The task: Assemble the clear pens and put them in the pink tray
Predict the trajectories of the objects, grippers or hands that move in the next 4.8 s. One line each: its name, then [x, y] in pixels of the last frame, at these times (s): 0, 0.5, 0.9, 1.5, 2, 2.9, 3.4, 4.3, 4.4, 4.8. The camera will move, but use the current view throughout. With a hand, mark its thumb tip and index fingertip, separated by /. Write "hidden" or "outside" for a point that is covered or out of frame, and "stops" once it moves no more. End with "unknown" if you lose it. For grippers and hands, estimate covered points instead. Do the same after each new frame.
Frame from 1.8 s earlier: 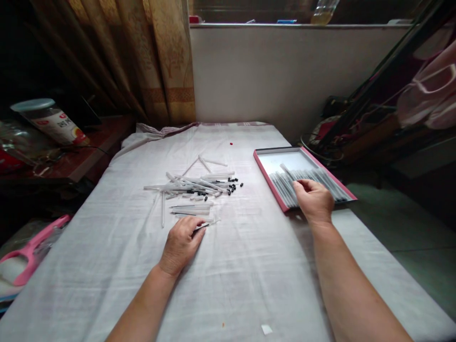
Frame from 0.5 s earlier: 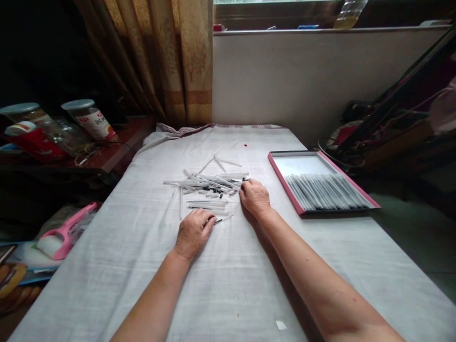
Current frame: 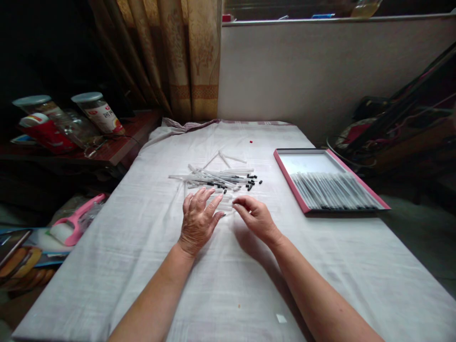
clear pen barrel: hidden [215, 199] [215, 201] [216, 201] [220, 210] [234, 211] [232, 209] [235, 208] stops
thin black ink refill: [219, 217] [218, 217] [241, 205] [242, 205] [235, 210] hidden hidden hidden hidden hidden
small black pen end plug: hidden hidden hidden hidden hidden hidden [249, 187] [260, 206] [261, 206] [257, 204]
left hand: [222, 211]/[222, 198] [208, 206]/[209, 199] [207, 205]/[210, 199] [208, 206]/[212, 201] [218, 215]/[223, 209] [224, 217]/[227, 214] stops
right hand: [235, 205]/[233, 205] [230, 215]/[230, 217] [255, 209]/[253, 210] [256, 209]/[252, 211] [249, 211]/[248, 213] [250, 209]/[245, 204] [250, 189]/[247, 188] [259, 206]/[260, 205] [260, 205]/[262, 204] [257, 204]/[253, 201]

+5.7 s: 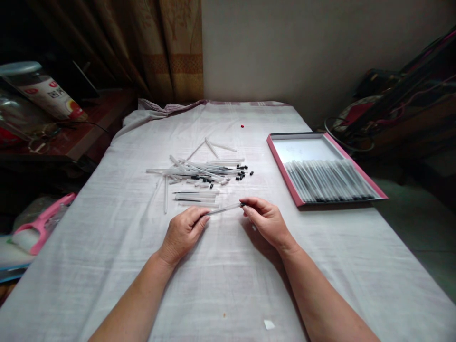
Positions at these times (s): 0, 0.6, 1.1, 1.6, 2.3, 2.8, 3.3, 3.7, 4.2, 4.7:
clear pen barrel: [224, 209] [226, 213] [225, 212] [225, 211] [225, 211] [225, 213] [227, 211] [229, 208] [251, 193] [253, 190]
left hand: [207, 218]/[211, 212] [208, 219]/[213, 214] [207, 218]/[211, 214] [206, 217]/[211, 213] [207, 218]/[211, 213] [208, 218]/[212, 214] [208, 218]/[213, 212] [209, 217]/[215, 210] [221, 191]/[222, 188] [224, 183]/[225, 180]
right hand: [243, 207]/[238, 203] [243, 207]/[246, 224] [244, 209]/[241, 215] [244, 211]/[240, 207] [244, 211]/[241, 211] [243, 211]/[242, 217] [243, 205]/[248, 225] [247, 200]/[243, 215] [260, 199]/[256, 200] [264, 197]/[258, 194]

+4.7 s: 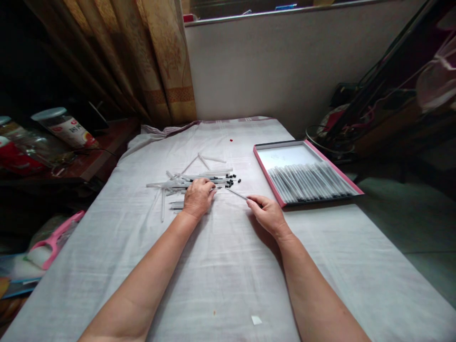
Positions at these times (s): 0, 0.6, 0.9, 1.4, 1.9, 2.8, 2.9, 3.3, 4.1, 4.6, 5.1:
clear pen barrel: [239, 196] [228, 208] [226, 213] [224, 217] [223, 214] [283, 187] [283, 186] [283, 187] hidden hidden hidden
clear pen cap: [214, 187] [205, 205] [209, 212] [210, 217] [209, 212] hidden hidden hidden hidden hidden hidden
left hand: [214, 191]/[215, 189] [205, 209]/[206, 205] [208, 214]/[209, 211] [209, 220]/[210, 219] [209, 215]/[209, 211] [207, 216]/[212, 213] [207, 216]/[211, 213] [207, 217]/[211, 214] [203, 210]/[207, 210] stops
right hand: [248, 201]/[244, 199] [238, 211]/[234, 210] [236, 216]/[232, 215] [233, 219]/[229, 222] [231, 216]/[229, 221] [284, 185]/[283, 186] [285, 186]/[283, 187] [290, 186]/[286, 183] [288, 197]/[290, 197] [262, 180]/[260, 180] [221, 183]/[223, 183]

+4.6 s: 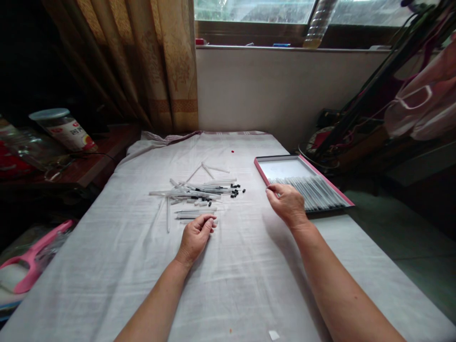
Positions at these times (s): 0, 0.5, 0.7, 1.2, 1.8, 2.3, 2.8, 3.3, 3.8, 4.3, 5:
clear pen barrel: hidden hidden hidden [217, 216] [209, 210] [209, 211] [212, 212] [213, 213] [220, 217] [215, 212] [223, 216]
thin black ink refill: hidden [218, 183] [218, 188] [218, 190] [218, 191] [237, 203] [240, 205] [239, 206] hidden hidden hidden
small black pen end plug: hidden hidden hidden [244, 191] [244, 191] [244, 191] [244, 191] [244, 191] [244, 191] [244, 189] [234, 210]
left hand: [213, 219]/[216, 219] [213, 220]/[216, 219] [213, 221]/[217, 220] [214, 223]/[215, 210] [203, 220]/[205, 215] [202, 219]/[205, 212] [204, 219]/[207, 212] [204, 220]/[207, 213] [214, 225]/[217, 218] [209, 221]/[213, 214] [214, 224]/[218, 217]
right hand: [269, 190]/[266, 190] [227, 192]/[228, 192] [231, 194]/[231, 194] [229, 217]/[228, 217] [230, 193]/[229, 195] [254, 202]/[252, 201] [260, 198]/[258, 201] [259, 199]/[256, 201] [230, 221]/[225, 207] [245, 191]/[244, 191] [235, 213]/[233, 211]

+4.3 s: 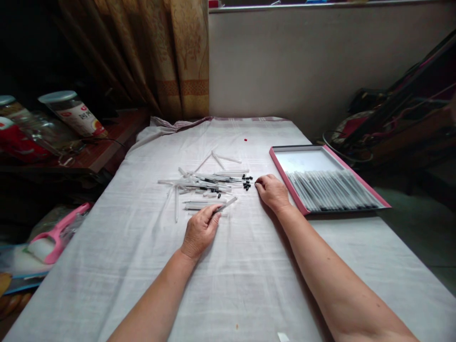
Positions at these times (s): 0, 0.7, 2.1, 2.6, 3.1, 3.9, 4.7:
clear pen barrel: [224, 205] [233, 210] stops
small black pen end plug: [256, 182] [245, 205] [246, 211] [245, 211] [245, 211] [252, 205] [251, 211]
left hand: [218, 215]/[222, 207] [223, 218]/[228, 210] [223, 220]/[229, 212] [223, 220]/[229, 212] [223, 220]/[229, 213] [222, 216]/[222, 217] [222, 216]/[224, 213]
right hand: [258, 184]/[256, 183] [246, 208]/[244, 205] [247, 214]/[244, 209] [248, 213]/[243, 210] [246, 213]/[243, 211] [253, 202]/[254, 214] [250, 203]/[248, 204]

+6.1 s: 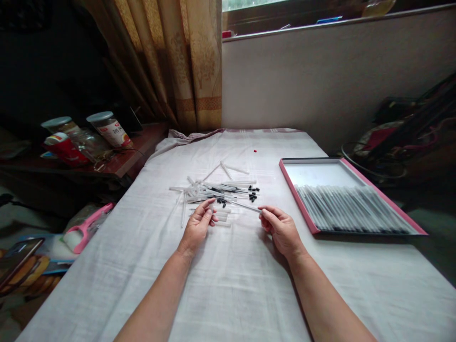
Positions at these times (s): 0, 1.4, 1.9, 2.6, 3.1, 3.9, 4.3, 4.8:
clear pen barrel: [246, 207] [240, 224] [238, 225] [321, 208] [318, 207] hidden hidden hidden
clear pen cap: [213, 206] [226, 221] [226, 223] hidden hidden hidden hidden hidden
left hand: [214, 209]/[214, 202] [228, 224]/[229, 220] [228, 223]/[228, 220] [219, 220]/[222, 215] [209, 216]/[212, 217] [197, 208]/[189, 192] [197, 219]/[204, 223] [216, 220]/[216, 221]
right hand: [261, 210]/[258, 209] [251, 228]/[246, 227] [248, 228]/[243, 228] [327, 208]/[325, 207] [320, 207]/[318, 202] [237, 202]/[236, 197] [239, 205]/[239, 204] [240, 207]/[236, 206]

